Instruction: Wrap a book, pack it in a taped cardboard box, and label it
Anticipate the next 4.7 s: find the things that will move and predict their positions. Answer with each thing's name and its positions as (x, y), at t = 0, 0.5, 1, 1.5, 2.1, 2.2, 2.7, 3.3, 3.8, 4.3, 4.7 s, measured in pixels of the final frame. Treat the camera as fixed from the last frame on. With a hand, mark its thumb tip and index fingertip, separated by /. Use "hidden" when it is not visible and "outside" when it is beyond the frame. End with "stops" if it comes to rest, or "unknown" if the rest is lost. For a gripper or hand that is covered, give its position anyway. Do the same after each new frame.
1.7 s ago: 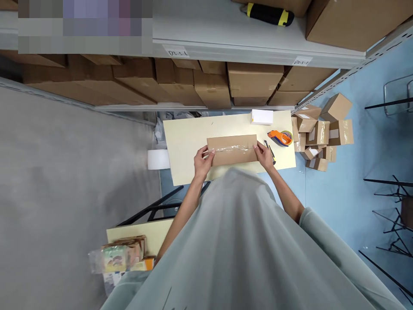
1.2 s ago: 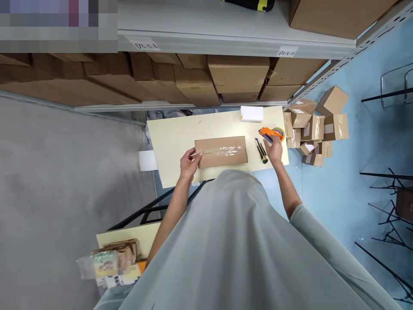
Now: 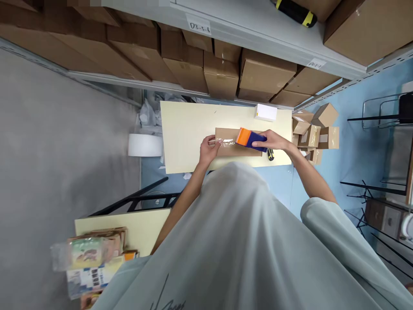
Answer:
orange and blue tape dispenser: (252, 139) (245, 143) (247, 143) (249, 142) (244, 141) (244, 140) (237, 141) (236, 142) (239, 142) (258, 143) (286, 142)
left hand: (221, 140)/(216, 136) (223, 138)/(221, 135) (233, 140)/(233, 142) (234, 142)/(234, 142) (216, 140)/(215, 140) (207, 139)/(206, 139) (207, 141)/(205, 142) (216, 142)/(210, 138) (235, 159)/(222, 131) (233, 151)/(221, 132) (237, 152)/(218, 132)
right hand: (252, 146)/(260, 146) (244, 149)/(255, 146) (245, 149)/(256, 147) (247, 148)/(257, 147) (242, 148)/(255, 147) (241, 147)/(255, 146) (233, 149)/(249, 145) (231, 150)/(247, 147) (231, 149)/(244, 145) (247, 150)/(256, 145) (274, 149)/(282, 149)

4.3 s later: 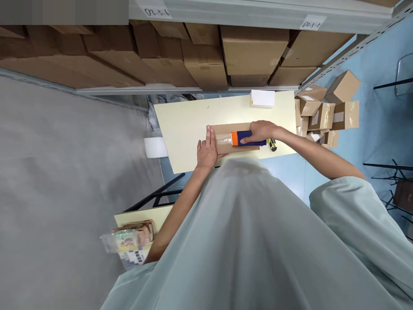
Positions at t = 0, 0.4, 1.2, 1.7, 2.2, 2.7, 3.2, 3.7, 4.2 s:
orange and blue tape dispenser: (248, 138) (280, 133) (282, 134) (281, 134) (282, 134) (282, 134) (290, 132) (284, 132) (275, 128)
left hand: (228, 147)/(213, 128) (232, 147)/(211, 128) (233, 148)/(211, 130) (233, 149)/(211, 129) (232, 147)/(212, 129) (229, 148)/(210, 129) (231, 150)/(210, 130) (230, 152)/(210, 130) (232, 154)/(211, 129)
right hand: (240, 145)/(251, 138) (269, 141)/(280, 139) (272, 140)/(281, 141) (273, 141)/(283, 142) (275, 140)/(284, 142) (277, 141)/(284, 142) (283, 138)/(292, 139) (276, 138)/(287, 138) (264, 134)/(267, 134)

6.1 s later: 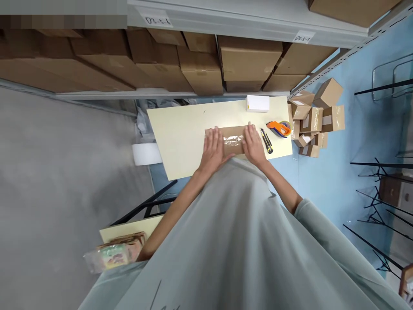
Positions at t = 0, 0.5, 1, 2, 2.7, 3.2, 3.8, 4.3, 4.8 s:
taped cardboard box: (231, 142) (231, 141) (232, 143) (229, 140) (226, 137) stops
left hand: (234, 152)/(221, 131) (220, 145)/(207, 132) (215, 139)/(212, 138) (216, 153)/(207, 142) (213, 150)/(207, 138) (242, 118)/(239, 104) (252, 111)/(252, 96) (247, 112)/(251, 99) (247, 103)/(250, 99)
right hand: (243, 140)/(244, 127) (247, 135)/(253, 123) unknown

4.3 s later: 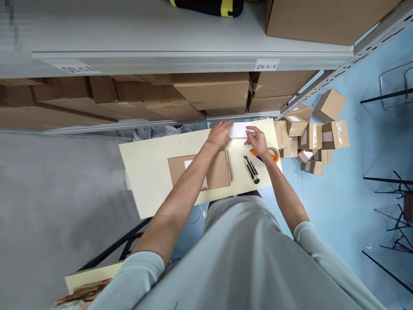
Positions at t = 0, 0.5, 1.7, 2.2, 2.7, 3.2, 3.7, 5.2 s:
white adhesive label: hidden hidden (261, 127) (261, 131) (275, 140) (232, 189) (220, 192) (225, 198)
left hand: (231, 140)/(235, 125) (228, 132)/(231, 126) (245, 138)/(250, 125) (244, 135)/(251, 128) (254, 137)/(253, 131) (224, 185)/(225, 182) (196, 201)/(202, 195) (202, 219)/(203, 216)
right hand: (245, 129)/(244, 128) (242, 144)/(240, 140) (266, 120)/(267, 123) (270, 130)/(268, 135) (278, 140)/(274, 145) (250, 195)/(239, 196) (234, 194)/(234, 181) (243, 193)/(241, 181)

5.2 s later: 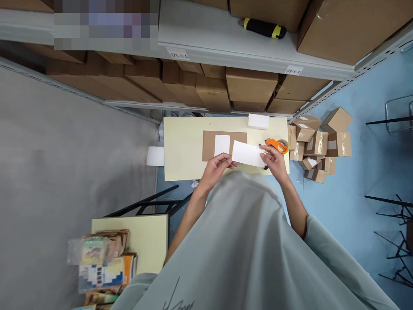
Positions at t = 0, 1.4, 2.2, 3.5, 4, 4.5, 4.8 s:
white adhesive label: (248, 154) (218, 150) (225, 143) (192, 155) (183, 147) (210, 142) (210, 141)
left hand: (234, 159)/(232, 162) (212, 158)/(213, 162) (179, 143)/(181, 147) unknown
right hand: (261, 154)/(259, 149) (215, 160)/(214, 162) (240, 146)/(242, 150) (195, 154)/(202, 158) (184, 153)/(190, 153) (204, 162)/(204, 161) (212, 161)/(218, 161)

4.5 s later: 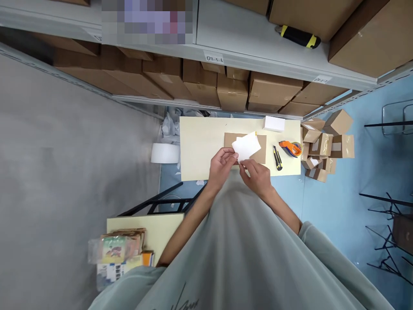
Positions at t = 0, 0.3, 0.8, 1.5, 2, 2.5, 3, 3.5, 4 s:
white adhesive label: (247, 146) (246, 145) (243, 151) (242, 147) (243, 145) (232, 153) (232, 161) (240, 149) (235, 162)
left hand: (239, 153)/(235, 153) (236, 149)/(234, 151) (229, 155)/(229, 155) (228, 151)/(225, 150) (229, 151)/(226, 146) (229, 153)/(225, 150) (230, 152)/(227, 154) (229, 154)/(226, 155) (229, 158)/(228, 150)
right hand: (239, 165)/(238, 164) (249, 164)/(251, 164) (262, 152)/(261, 155) (256, 156)/(257, 159) (256, 154)/(258, 157) (244, 172)/(241, 174) (239, 177)/(237, 180) (256, 155)/(257, 158) (252, 168)/(247, 169)

